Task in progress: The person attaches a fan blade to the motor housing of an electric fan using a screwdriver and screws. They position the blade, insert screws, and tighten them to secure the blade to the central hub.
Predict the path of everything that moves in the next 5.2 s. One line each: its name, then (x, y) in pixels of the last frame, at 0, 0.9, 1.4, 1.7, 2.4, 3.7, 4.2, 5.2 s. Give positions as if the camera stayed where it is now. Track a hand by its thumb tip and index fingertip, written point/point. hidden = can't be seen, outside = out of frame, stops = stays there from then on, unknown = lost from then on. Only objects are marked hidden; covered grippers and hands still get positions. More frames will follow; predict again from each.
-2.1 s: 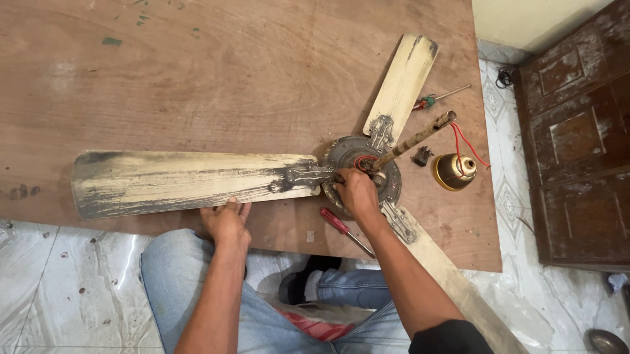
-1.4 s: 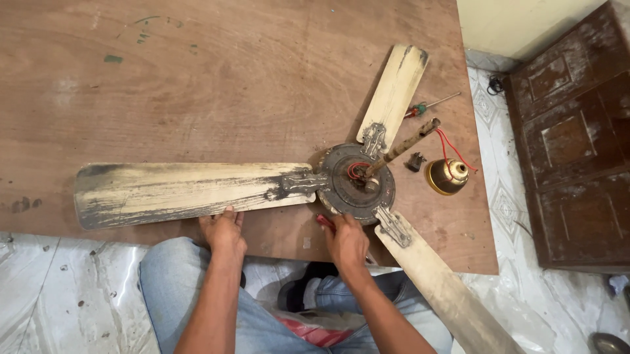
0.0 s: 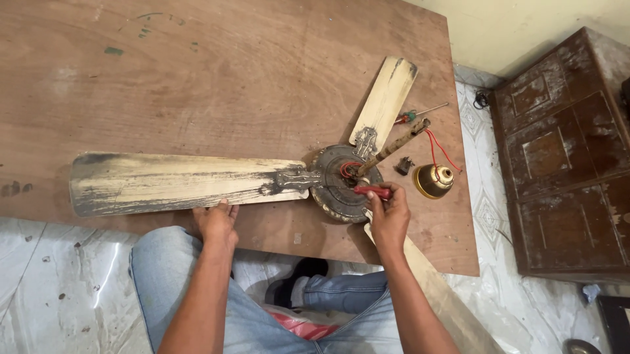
red-handled screwdriver: (366, 190) (350, 175) (339, 161) (339, 162) (333, 164) (326, 165) (324, 161) (337, 161)
worn cream fan blade: (191, 182) (190, 183) (191, 185) (193, 187) (209, 197) (222, 196) stops
left hand: (226, 200)/(203, 190) (224, 200)/(202, 192) (223, 201)/(202, 193) (223, 204)/(203, 196) (321, 184)/(309, 152) (332, 167)/(337, 149) (328, 168)/(334, 148) (340, 168)/(346, 147)
right hand: (371, 193)/(378, 185) (353, 177)/(362, 152) (346, 161)/(348, 133) (344, 160)/(346, 140) (336, 163)/(336, 147) (374, 97)/(388, 109) (393, 88)/(397, 111) (386, 89)/(391, 109)

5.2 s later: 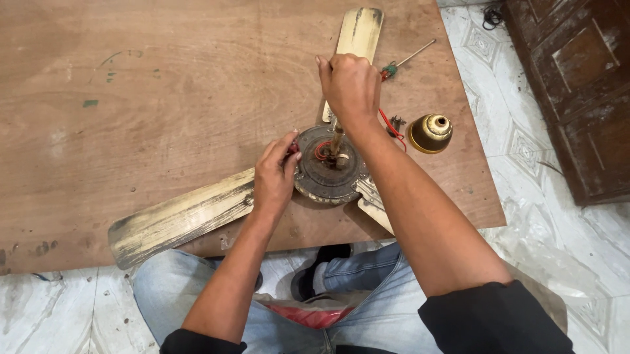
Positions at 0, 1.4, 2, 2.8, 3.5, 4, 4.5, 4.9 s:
right hand: (318, 56)/(334, 75) (314, 75)/(331, 85) (298, 83)/(329, 84) (308, 61)/(327, 79) stops

